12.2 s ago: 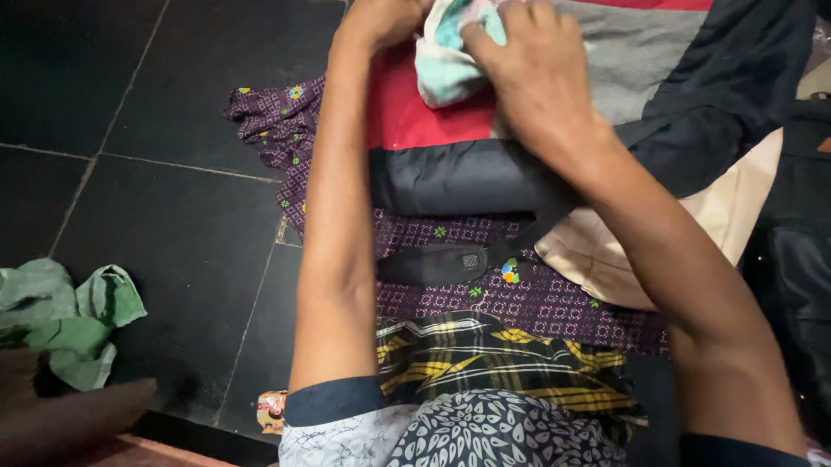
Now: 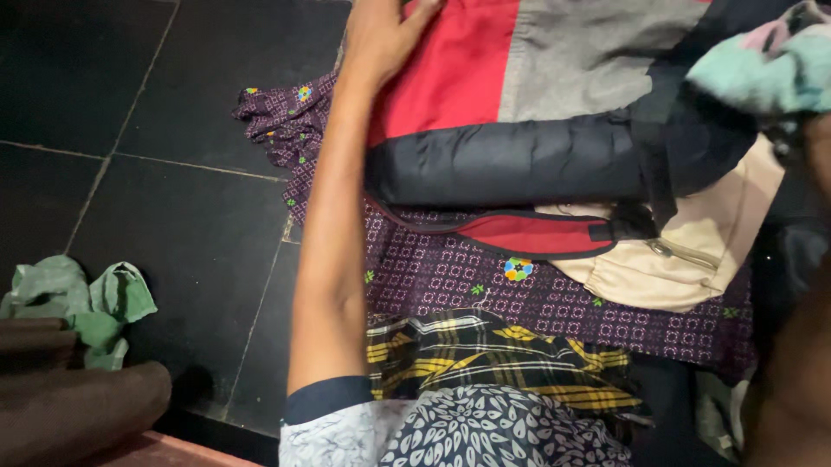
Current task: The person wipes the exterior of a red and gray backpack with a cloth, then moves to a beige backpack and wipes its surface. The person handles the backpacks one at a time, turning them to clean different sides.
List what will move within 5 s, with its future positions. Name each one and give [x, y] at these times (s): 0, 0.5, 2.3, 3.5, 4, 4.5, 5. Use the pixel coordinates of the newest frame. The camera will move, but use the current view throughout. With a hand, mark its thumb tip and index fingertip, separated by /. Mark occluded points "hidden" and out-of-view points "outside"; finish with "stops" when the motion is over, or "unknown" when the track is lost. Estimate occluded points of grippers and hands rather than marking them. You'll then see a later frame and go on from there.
red and gray backpack: [558, 84] [557, 95] [577, 167] [576, 176] [578, 174] [577, 172] [580, 168]
mint and pink wiping cloth: [763, 71] [786, 96] [755, 104] [533, 139] [495, 206] [461, 149] [486, 115]
right hand: [728, 144]/[716, 122] [747, 139]/[747, 119] [791, 125]/[809, 107] [536, 152]/[524, 124] [485, 228]/[460, 196] [447, 190]/[428, 147] [481, 152]/[467, 129]

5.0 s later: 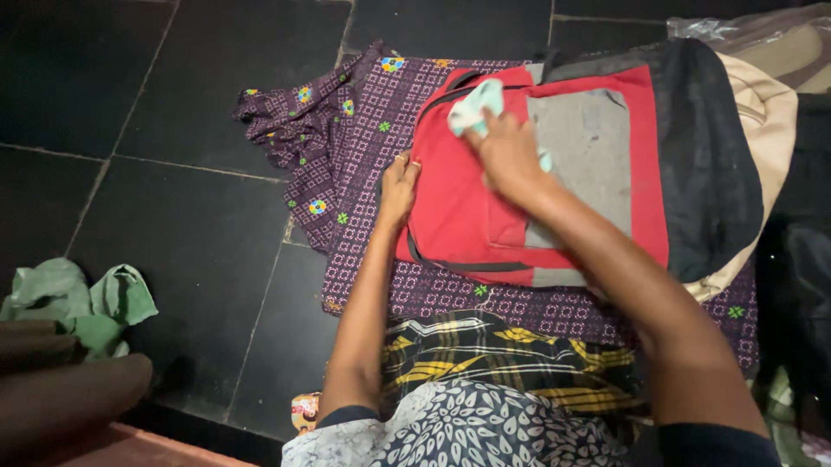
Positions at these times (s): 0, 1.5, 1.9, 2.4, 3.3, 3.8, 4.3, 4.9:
red and gray backpack: [582, 169] [579, 180] [578, 180] [575, 177] [569, 177] [558, 127] [527, 137] [505, 194]
mint and pink wiping cloth: [487, 117] [727, 132] [637, 90] [633, 59] [717, 110] [708, 98] [643, 64] [539, 112]
left hand: [415, 163]/[419, 153] [432, 155]/[428, 127] [454, 168]/[441, 140] [452, 165]/[441, 139] [407, 141]/[410, 142] unknown
right hand: [482, 153]/[468, 131] [744, 156]/[801, 101] [661, 95]/[644, 78] [637, 94]/[631, 91] [694, 157]/[740, 119] [677, 146]/[711, 106] [658, 173]/[669, 94] [534, 194]/[501, 169]

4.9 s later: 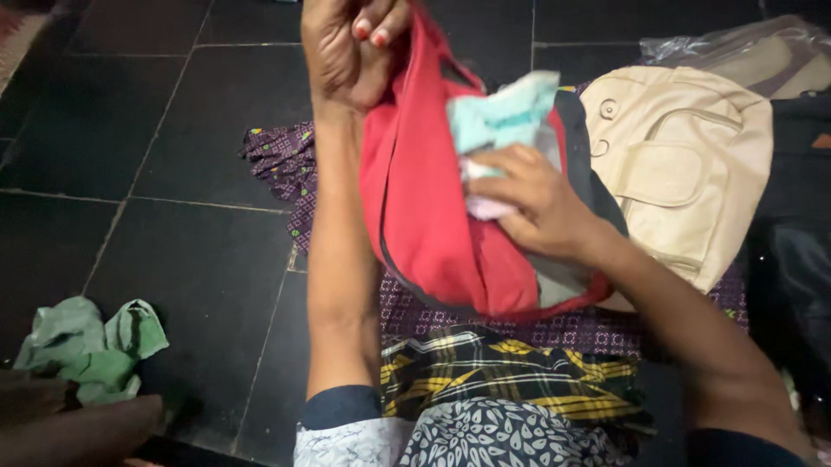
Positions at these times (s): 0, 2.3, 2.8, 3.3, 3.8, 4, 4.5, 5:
red and gray backpack: [480, 208] [588, 196] [595, 202] [595, 201] [591, 196] [587, 204] [595, 199] [588, 200]
mint and pink wiping cloth: [504, 132] [668, 119] [515, 178] [517, 155] [557, 95] [565, 109] [480, 245] [567, 77]
left hand: outside [490, 149]/[475, 124] [476, 163]/[471, 151] [472, 163]/[471, 150] [468, 161]/[468, 148] [466, 162]/[467, 149] [460, 165]/[465, 151] [456, 164]/[463, 149]
right hand: [508, 206]/[474, 185] [657, 158]/[649, 105] [523, 188]/[499, 179] [522, 188]/[507, 179] [571, 94]/[566, 76] [590, 104]/[572, 79] [509, 246]/[486, 242] [574, 101]/[566, 72]

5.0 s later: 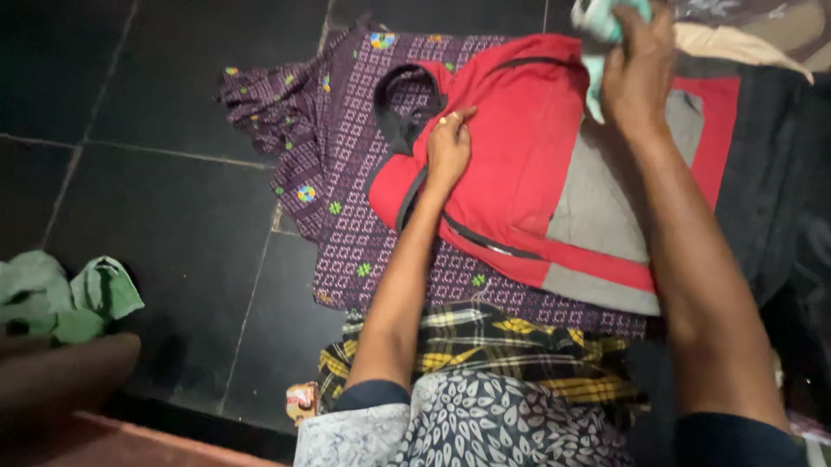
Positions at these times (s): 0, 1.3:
mint and pink wiping cloth: [604, 32] [590, 84]
left hand: [463, 127]/[471, 111] [449, 115]/[461, 108]
right hand: [608, 62]/[603, 26] [616, 70]/[614, 65]

